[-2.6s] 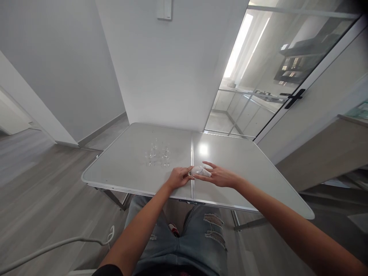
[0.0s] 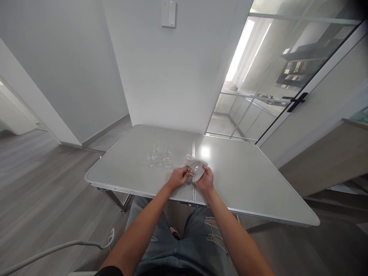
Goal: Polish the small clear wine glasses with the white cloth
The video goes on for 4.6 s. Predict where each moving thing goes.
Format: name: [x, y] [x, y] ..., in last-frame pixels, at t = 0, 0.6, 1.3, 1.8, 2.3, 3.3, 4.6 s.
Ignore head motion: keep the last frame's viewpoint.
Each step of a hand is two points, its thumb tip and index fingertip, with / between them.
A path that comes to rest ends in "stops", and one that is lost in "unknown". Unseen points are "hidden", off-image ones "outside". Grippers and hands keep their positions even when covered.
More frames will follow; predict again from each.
small clear wine glass: [194, 171] [193, 171] [196, 175] [188, 165] [187, 168] [200, 175] [198, 176]
white cloth: [198, 168] [199, 164] [200, 171] [192, 168] [189, 165] [206, 172] [201, 173]
left hand: [192, 173]/[189, 176] [188, 172]/[189, 172] [193, 178]/[190, 178] [187, 166]/[186, 168] [186, 169]/[186, 170] [194, 178]/[193, 173] [193, 178]/[189, 181]
right hand: [203, 165]/[194, 162] [192, 177]/[188, 167] [206, 165]/[199, 164] [194, 169]/[191, 165] [185, 178]/[182, 166] [210, 170]/[204, 168] [207, 168]/[198, 167]

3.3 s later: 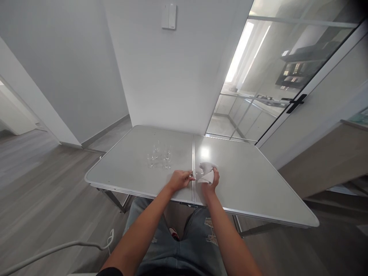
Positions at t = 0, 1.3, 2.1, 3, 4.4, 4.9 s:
small clear wine glass: [200, 176] [198, 177] [193, 170] [186, 166] [183, 166] [183, 164]
white cloth: [206, 173] [201, 174] [196, 164] hidden [185, 172] [187, 177]
left hand: [194, 179]/[193, 174] [193, 179]/[189, 182] [190, 174]/[186, 178] [187, 167]/[187, 168] [186, 168]/[184, 158] [183, 168]/[184, 159]
right hand: [210, 171]/[204, 169] [207, 169]/[198, 168] [195, 178]/[190, 169] unknown

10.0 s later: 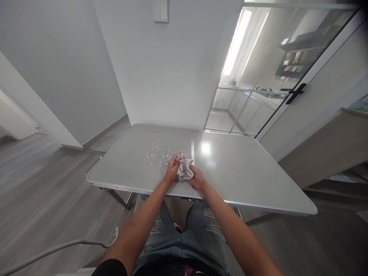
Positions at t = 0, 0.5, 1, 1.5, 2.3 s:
white cloth: [187, 172] [187, 171] [189, 165] [193, 161] [189, 161]
left hand: [179, 160]/[181, 154] [180, 162]/[183, 155] [185, 164]/[180, 152] [191, 163]/[188, 156] [188, 162]/[183, 158]

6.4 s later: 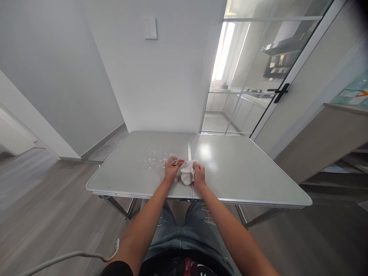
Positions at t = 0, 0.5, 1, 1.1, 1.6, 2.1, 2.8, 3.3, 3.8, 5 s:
small clear wine glass: [175, 162] [177, 162] [182, 163] [184, 164] [197, 157] [201, 153] stops
white cloth: [187, 172] [190, 177] [194, 182] [194, 182] [194, 182] [194, 182] [194, 182] [200, 175] [190, 171] [182, 165]
small clear wine glass: [158, 163] [158, 163] [158, 163] [158, 163] [158, 163] [158, 163] [158, 163] [161, 161] [165, 162] [187, 167]
left hand: [183, 162]/[178, 160] [185, 164]/[180, 161] [186, 165]/[183, 162] [186, 166]/[185, 162] [187, 166]/[186, 163] [183, 164]/[176, 173] [171, 161]/[159, 160] [169, 160]/[159, 158] [172, 161]/[164, 156] [188, 173]/[186, 163]

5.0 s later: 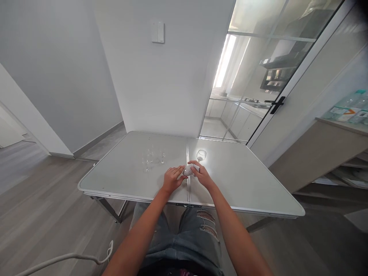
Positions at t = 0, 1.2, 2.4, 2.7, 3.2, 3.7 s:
white cloth: [191, 169] [182, 167] [176, 168] [175, 168] [178, 167] [181, 168]

